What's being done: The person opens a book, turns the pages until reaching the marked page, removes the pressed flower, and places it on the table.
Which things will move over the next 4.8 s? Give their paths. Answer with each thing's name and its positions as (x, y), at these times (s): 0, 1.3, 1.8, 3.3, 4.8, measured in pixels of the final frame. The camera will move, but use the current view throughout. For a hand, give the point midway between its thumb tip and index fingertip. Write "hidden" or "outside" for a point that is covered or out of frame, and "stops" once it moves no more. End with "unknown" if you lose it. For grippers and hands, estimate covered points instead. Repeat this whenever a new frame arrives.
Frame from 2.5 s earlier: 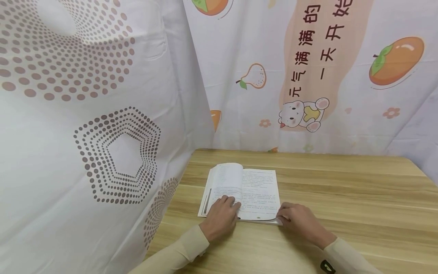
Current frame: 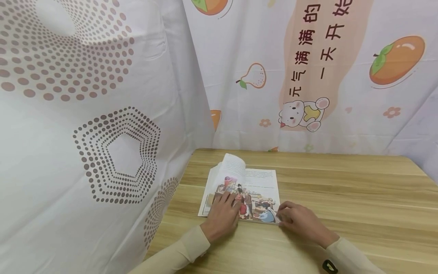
right hand: (278, 224) (277, 214) (277, 205) (278, 221) (277, 207)

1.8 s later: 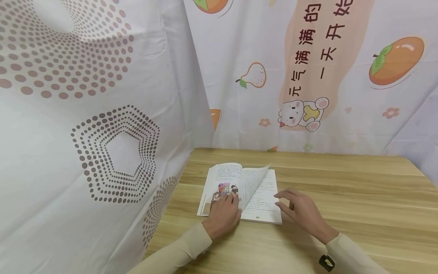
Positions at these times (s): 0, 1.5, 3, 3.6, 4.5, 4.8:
left hand: (237, 208) (235, 213) (237, 209) (237, 206) (234, 213) (238, 217)
right hand: (276, 204) (278, 220) (276, 207) (277, 220) stops

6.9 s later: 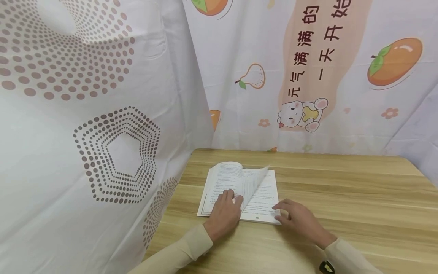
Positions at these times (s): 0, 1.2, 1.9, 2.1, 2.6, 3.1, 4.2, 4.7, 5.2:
left hand: (238, 205) (235, 212) (240, 218) (240, 216) (235, 209) (238, 208) stops
right hand: (275, 216) (277, 220) (274, 214) (270, 209) (274, 209) (276, 214) (266, 200) (259, 195) (259, 195)

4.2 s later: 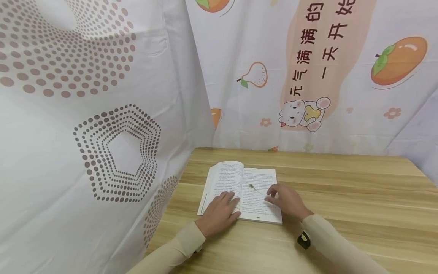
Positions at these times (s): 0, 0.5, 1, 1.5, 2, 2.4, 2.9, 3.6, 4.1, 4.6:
small pressed flower: (253, 187) (253, 187) (253, 188) (254, 188) (256, 187) (258, 186) (263, 186) (271, 185) (278, 184) (286, 185)
right hand: (267, 200) (260, 195) (260, 194) (261, 194) (264, 194) (267, 194) (271, 194) (278, 194) (287, 193) (295, 195)

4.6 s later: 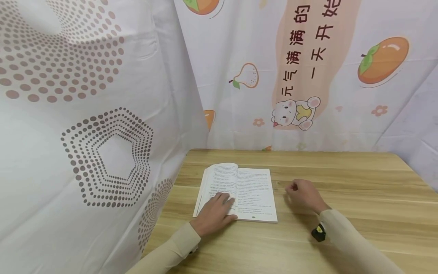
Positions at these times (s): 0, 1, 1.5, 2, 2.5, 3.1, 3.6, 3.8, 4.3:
paperback book: (237, 193) (237, 193) (237, 193) (237, 193) (237, 193) (237, 193) (239, 191) (240, 190) (253, 190)
small pressed flower: (279, 184) (290, 188) (293, 191) stops
left hand: (234, 210) (234, 211) (234, 210) (234, 210) (231, 211) (213, 206) (220, 199) (219, 193) (240, 189)
right hand: (288, 193) (300, 197) (304, 201) (306, 203) (297, 200) (273, 223) (272, 217) stops

